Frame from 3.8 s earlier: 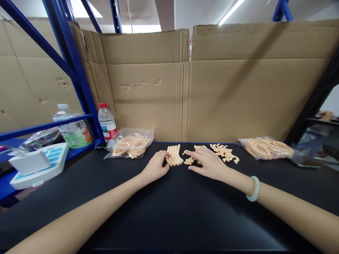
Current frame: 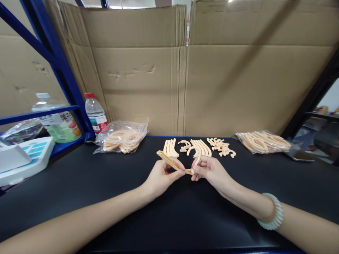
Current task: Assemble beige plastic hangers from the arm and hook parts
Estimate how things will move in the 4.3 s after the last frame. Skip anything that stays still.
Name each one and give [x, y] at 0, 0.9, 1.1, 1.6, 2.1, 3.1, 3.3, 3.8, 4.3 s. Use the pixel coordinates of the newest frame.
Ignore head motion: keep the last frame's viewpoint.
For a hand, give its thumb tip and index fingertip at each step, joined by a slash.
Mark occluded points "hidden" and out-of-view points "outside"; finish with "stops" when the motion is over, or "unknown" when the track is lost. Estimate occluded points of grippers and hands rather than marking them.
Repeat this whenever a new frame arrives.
beige plastic hanger arm: [173, 164] [168, 159] [167, 159] [167, 157] [166, 159] [168, 160] [167, 161] [170, 159] [169, 158]
beige plastic hanger hook: [198, 157] [187, 153] [186, 153] [186, 151] [186, 151] [185, 156] [183, 161] [184, 161] [186, 157]
beige plastic hanger arm: [194, 146] [194, 146] [194, 146] [198, 149] [196, 145] [199, 149] [196, 153] [198, 155] [198, 156]
left hand: [188, 172]/[184, 171] [189, 170]/[183, 164] [188, 167]/[183, 164] [188, 165]/[183, 163] [188, 167]/[183, 163] [189, 172]/[183, 168] [190, 176]/[185, 172] stops
right hand: [190, 168]/[193, 168] [195, 154]/[192, 153] [198, 153]/[195, 152] [197, 151]/[195, 155] [202, 146]/[201, 147] [192, 160]/[190, 159] [189, 165]/[186, 160] [189, 171]/[189, 166] [187, 173]/[190, 168]

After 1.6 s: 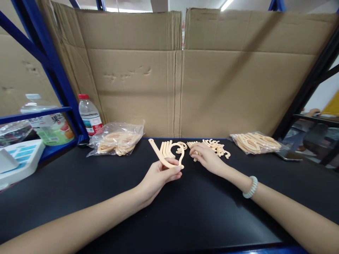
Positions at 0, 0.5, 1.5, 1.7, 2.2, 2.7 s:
beige plastic hanger hook: [182, 152] [182, 153] [180, 158] [179, 162] [180, 163] [182, 158]
beige plastic hanger arm: [193, 150] [190, 147] [193, 151] [190, 154] [192, 156] [192, 157]
left hand: [184, 167]/[179, 165] [184, 169]/[179, 165] [185, 174]/[179, 170] [186, 178]/[181, 174] stops
right hand: [193, 153]/[191, 156] [197, 148]/[196, 149] [188, 162]/[185, 161] [185, 167]/[182, 162] [185, 173]/[185, 167] [183, 174]/[186, 169]

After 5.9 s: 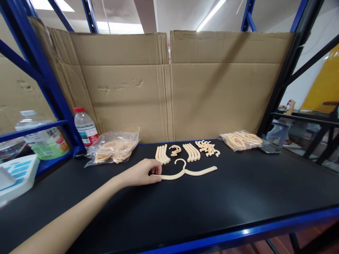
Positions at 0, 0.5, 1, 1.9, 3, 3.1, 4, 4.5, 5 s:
beige plastic hanger arm: [167, 177] [167, 178] [169, 178] [166, 175] [166, 175] [166, 175] [166, 175] [167, 169] [164, 165]
beige plastic hanger hook: [184, 163] [183, 163] [184, 163] [181, 160] [181, 160] [181, 160] [181, 160] [180, 157] [179, 154]
beige plastic hanger arm: [201, 172] [200, 172] [200, 173] [195, 171] [195, 171] [195, 171] [195, 171] [195, 166] [192, 163]
left hand: [160, 179]/[157, 178] [160, 178]/[157, 178] [162, 178]/[162, 175] [169, 171]/[171, 161] [168, 160]/[169, 152] [167, 159]/[169, 151] [161, 157]/[162, 152] [163, 170]/[165, 171] [151, 157]/[155, 156]

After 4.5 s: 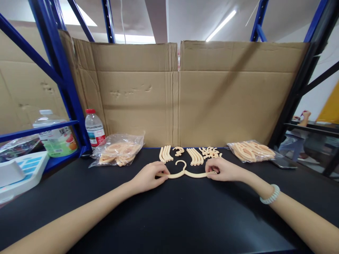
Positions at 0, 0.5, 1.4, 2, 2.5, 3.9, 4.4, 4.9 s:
beige plastic hanger arm: [171, 176] [175, 170] stops
beige plastic hanger arm: [160, 155] [160, 155] [162, 155] [159, 157] [157, 159] [161, 165] [169, 167] [169, 166]
beige plastic hanger hook: hidden hidden hidden hidden [204, 152] [196, 156] [190, 165] [192, 165]
left hand: [166, 176]/[168, 178] [155, 162]/[160, 161] [156, 161]/[165, 159] [157, 163]/[164, 162] [159, 163]/[162, 165] [173, 171]/[166, 155] [179, 176]/[174, 173] [179, 175]/[173, 175]
right hand: [211, 175]/[210, 176] [211, 161]/[207, 162] [213, 154]/[211, 156] [212, 156]/[210, 158] [204, 153]/[201, 155] [194, 148]/[196, 152] [190, 166]/[192, 165] [187, 170]/[189, 173]

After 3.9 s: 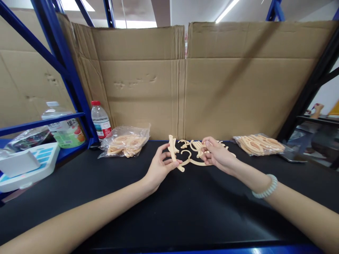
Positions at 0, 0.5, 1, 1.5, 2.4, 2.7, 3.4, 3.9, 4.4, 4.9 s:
beige plastic hanger arm: [173, 155] [176, 160] [175, 162] [177, 166] [178, 167] [176, 165] [174, 160] stops
beige plastic hanger hook: [204, 148] [199, 157] [200, 157] [198, 156] [200, 157] [199, 157] [191, 154] stops
left hand: [182, 162]/[174, 147] [188, 167]/[182, 164] [187, 166]/[182, 166] [189, 169]/[184, 172] [192, 171]/[184, 172] [189, 169]/[182, 169] [192, 169]/[185, 167] stops
right hand: [202, 140]/[203, 144] [199, 157]/[200, 157] [196, 162]/[197, 164] [194, 162]/[196, 166] [193, 164]/[199, 168] [191, 166]/[197, 169] [198, 149]/[196, 151] [198, 151]/[196, 153] [207, 147]/[201, 150] [200, 159]/[199, 150]

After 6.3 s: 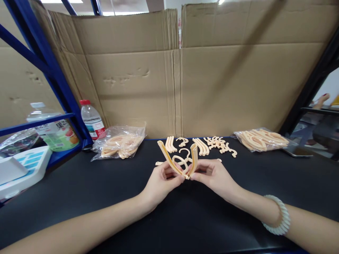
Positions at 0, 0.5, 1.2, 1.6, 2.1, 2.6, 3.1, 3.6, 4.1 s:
beige plastic hanger hook: [183, 162] [187, 157] [194, 146] [194, 152] [191, 154] [192, 153] stops
beige plastic hanger arm: [194, 161] [198, 156] [206, 162] [205, 168] [205, 167] [206, 166] stops
left hand: [188, 178]/[181, 172] [188, 177]/[181, 169] [166, 161]/[163, 157] [163, 167]/[162, 167] [163, 167]/[164, 167] [165, 166]/[166, 165] [165, 165]/[167, 165] [164, 164]/[166, 164] [162, 164]/[164, 161]
right hand: [188, 177]/[187, 174] [187, 175]/[190, 171] [218, 160]/[220, 159] [219, 165]/[220, 163] [219, 165]/[220, 164] [216, 165]/[214, 162] [216, 162]/[214, 162] [215, 162]/[212, 161] [214, 163]/[210, 156]

